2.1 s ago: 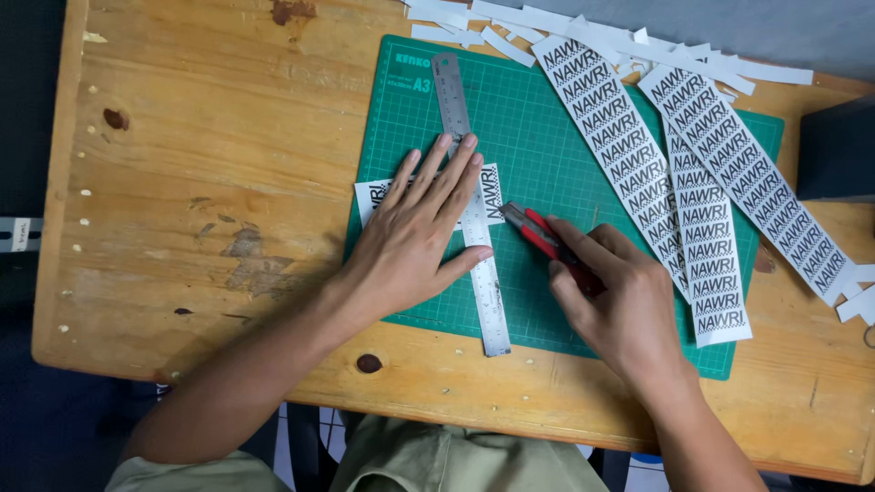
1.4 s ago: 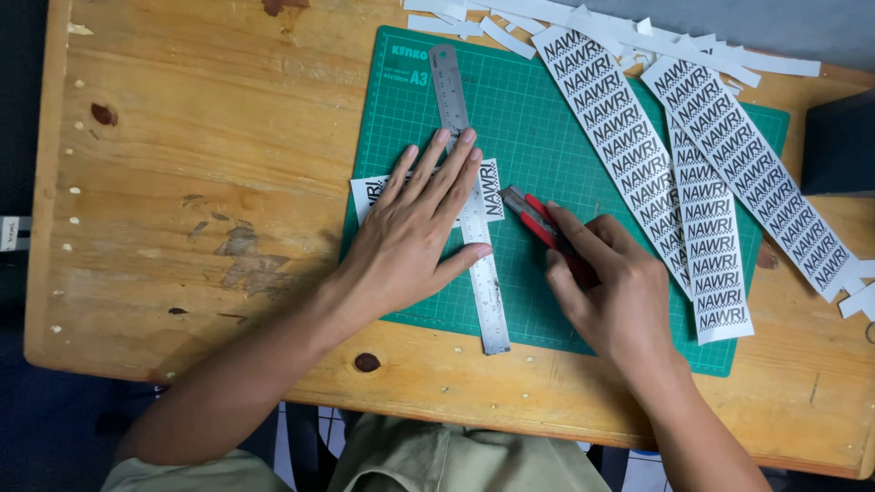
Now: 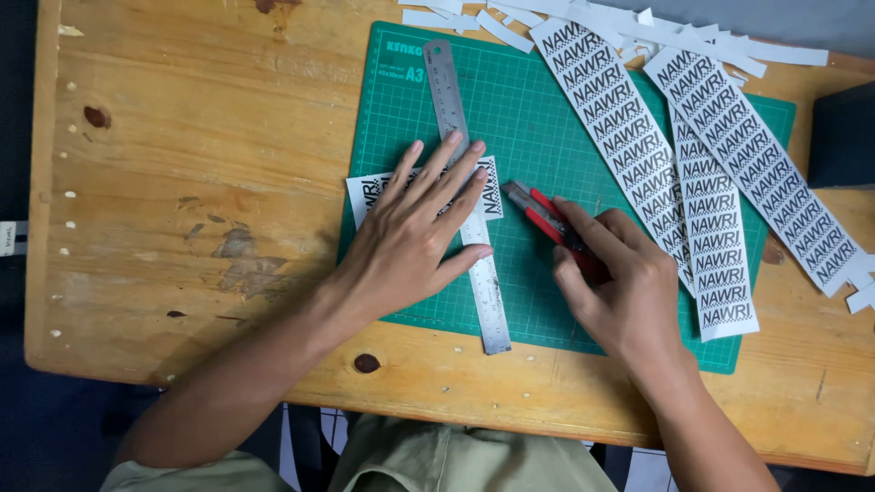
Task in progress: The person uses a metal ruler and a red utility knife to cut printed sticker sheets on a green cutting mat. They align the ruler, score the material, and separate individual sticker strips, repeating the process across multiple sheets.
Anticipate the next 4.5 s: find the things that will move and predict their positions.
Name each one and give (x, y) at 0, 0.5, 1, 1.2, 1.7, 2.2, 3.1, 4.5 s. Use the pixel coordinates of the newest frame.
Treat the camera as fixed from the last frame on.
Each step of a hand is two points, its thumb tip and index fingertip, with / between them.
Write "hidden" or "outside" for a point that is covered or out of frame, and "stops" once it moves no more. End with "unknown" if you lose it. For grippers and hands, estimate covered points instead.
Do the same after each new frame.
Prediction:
red utility knife: (550, 225) (581, 194) (583, 197) (579, 199) (574, 205) (563, 207) (573, 200) (628, 192)
left hand: (494, 245)/(489, 172) (487, 249)/(525, 208) (489, 255)/(507, 200) (494, 256)/(508, 190) (491, 259)/(510, 193) (489, 259)/(482, 168) (497, 273)/(475, 165) (500, 262)/(474, 156)
right hand: (563, 249)/(557, 201) (584, 218)/(594, 168) (586, 223)/(596, 172) (584, 226)/(592, 174) (578, 228)/(585, 177) (561, 229)/(577, 176) (571, 226)/(583, 179) (595, 213)/(598, 189)

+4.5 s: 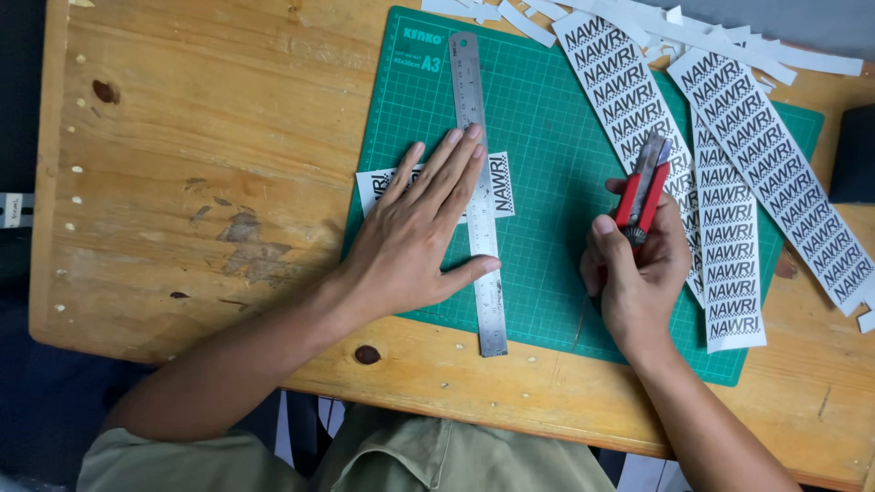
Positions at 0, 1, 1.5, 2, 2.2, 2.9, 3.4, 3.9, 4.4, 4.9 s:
red utility knife: (641, 195) (631, 195) (629, 195) (629, 195) (629, 195) (627, 196) (626, 195) (616, 195) (601, 195) (554, 208)
left hand: (505, 260)/(485, 150) (507, 267)/(485, 154) (507, 262)/(484, 153) (506, 263)/(487, 158) (505, 263)/(486, 158) (505, 265)/(486, 160) (507, 267)/(485, 167) (505, 263)/(484, 182) (499, 266)/(484, 164) (498, 266)/(480, 179)
right hand: (605, 215)/(610, 191) (597, 215)/(603, 181) (594, 215)/(603, 182) (594, 216)/(602, 181) (594, 216)/(602, 181) (593, 215)/(600, 182) (592, 214)/(599, 182) (585, 217)/(595, 178) (595, 219)/(596, 172) (546, 234)/(554, 179)

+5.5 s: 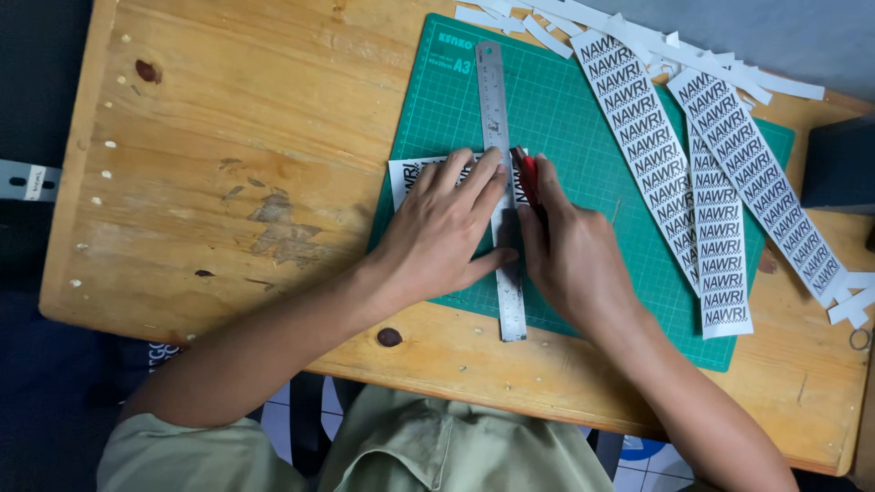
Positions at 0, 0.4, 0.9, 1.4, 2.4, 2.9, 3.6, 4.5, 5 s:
red utility knife: (529, 183) (523, 178) (527, 224) (590, 219) (569, 215) (552, 225) (579, 215) (574, 211) (599, 202)
short printed sticker sheet: (455, 182) (455, 183) (459, 182) (436, 178) (434, 177) (419, 177) (438, 178) (446, 180) (446, 180)
single NAWRI sticker: hidden hidden hidden (513, 154) (525, 155) (526, 144) (533, 166) (524, 171) (526, 171)
left hand: (517, 258)/(500, 174) (514, 258)/(496, 188) (511, 253)/(496, 188) (517, 255)/(504, 171) (530, 260)/(524, 182) (523, 220)/(524, 173) (514, 227)/(534, 157) (499, 207)/(516, 179) (511, 221)/(520, 171)
right hand: (523, 214)/(534, 160) (520, 209)/(527, 160) (531, 264)/(531, 212) (587, 242)/(586, 203) (566, 236)/(573, 187) (558, 248)/(550, 205) (578, 231)/(581, 198) (575, 223)/(568, 197) (601, 212)/(600, 186)

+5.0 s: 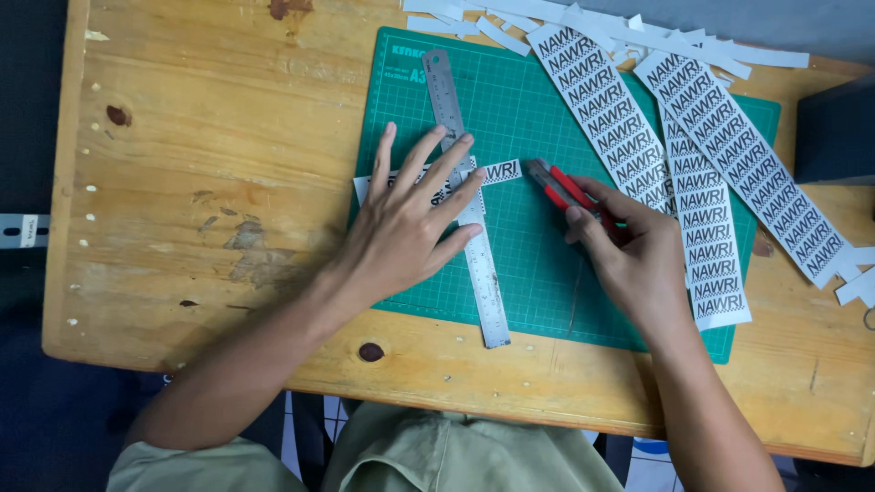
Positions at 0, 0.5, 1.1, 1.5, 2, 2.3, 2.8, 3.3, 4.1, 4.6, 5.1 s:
red utility knife: (570, 198) (561, 206) (649, 203) (863, 184) outside outside (693, 209) (586, 200) (544, 192) stops
short printed sticker sheet: (416, 193) (416, 193) (416, 193) (416, 193) (416, 193) (416, 193) (437, 192) (450, 187) stops
single NAWRI sticker: (492, 174) (490, 169) (567, 130) (820, 77) outside hidden hidden hidden hidden hidden hidden
left hand: (482, 225)/(484, 175) (488, 236)/(506, 173) (557, 221)/(576, 145) (756, 189)/(844, 103) (871, 169)/outside (790, 154)/outside (439, 200)/(467, 137) (465, 192)/(497, 135) (498, 221)/(479, 134) (496, 233)/(477, 136) (496, 225)/(473, 132)
right hand: (572, 208)/(572, 181) (558, 216)/(552, 184) (641, 214)/(646, 164) (842, 190)/outside outside outside (683, 228)/(706, 187) (584, 215)/(587, 176) (540, 211)/(545, 166) stops

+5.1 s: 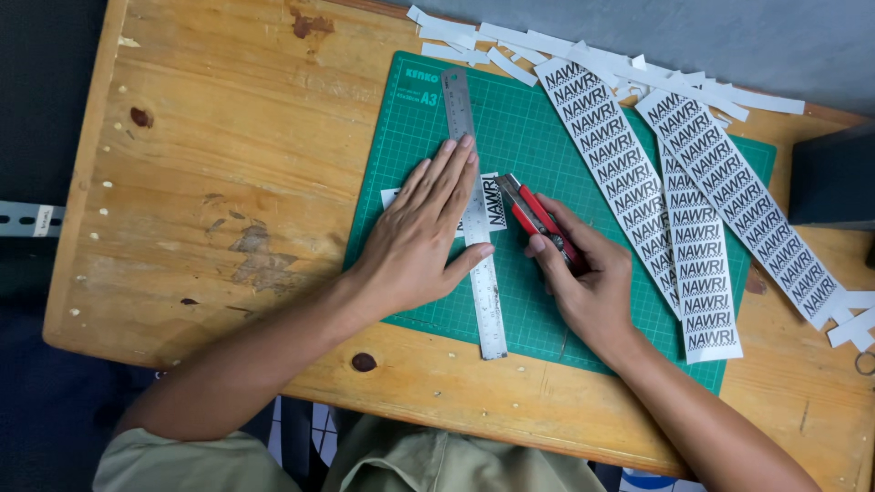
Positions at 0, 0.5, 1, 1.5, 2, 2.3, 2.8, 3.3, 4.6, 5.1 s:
left hand: (493, 247)/(476, 156) (496, 255)/(476, 159) (498, 256)/(476, 162) (496, 258)/(474, 161) (496, 261)/(476, 163) (497, 262)/(474, 164) (497, 264)/(475, 164) (497, 264)/(475, 164) (498, 267)/(473, 173) (501, 273)/(475, 186)
right hand: (534, 237)/(540, 196) (533, 238)/(539, 197) (551, 232)/(558, 189) stops

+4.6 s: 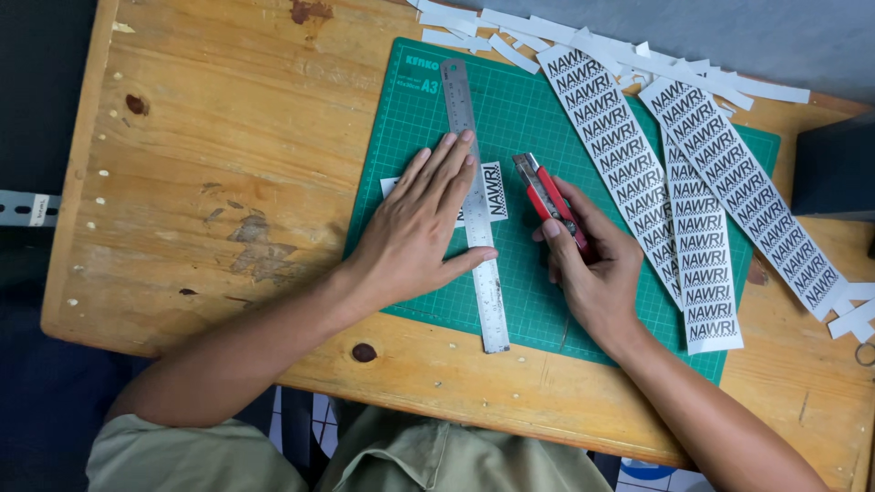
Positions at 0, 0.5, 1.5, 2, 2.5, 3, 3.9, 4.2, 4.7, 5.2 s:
red utility knife: (548, 202) (549, 203) (564, 200) (504, 199) (481, 187) (491, 237) (596, 218) (588, 224) (581, 226) (579, 220)
short printed sticker sheet: (444, 197) (443, 197) (444, 198) (439, 198) (434, 197) (436, 197) (422, 195) stops
left hand: (499, 257)/(474, 162) (502, 263)/(476, 175) (496, 268)/(471, 182) (487, 266)/(471, 188) (482, 267)/(467, 200) (485, 261)/(467, 197) (494, 263)/(500, 194) (484, 266)/(518, 213) (485, 266)/(521, 205) (493, 261)/(528, 194)
right hand: (547, 224)/(556, 180) (547, 221)/(555, 179) (558, 213)/(561, 184) (506, 220)/(505, 166) (490, 226)/(486, 167) (502, 283)/(496, 221) (603, 232)/(593, 206) (593, 236)/(584, 210) (585, 241)/(574, 213) (585, 232)/(576, 206)

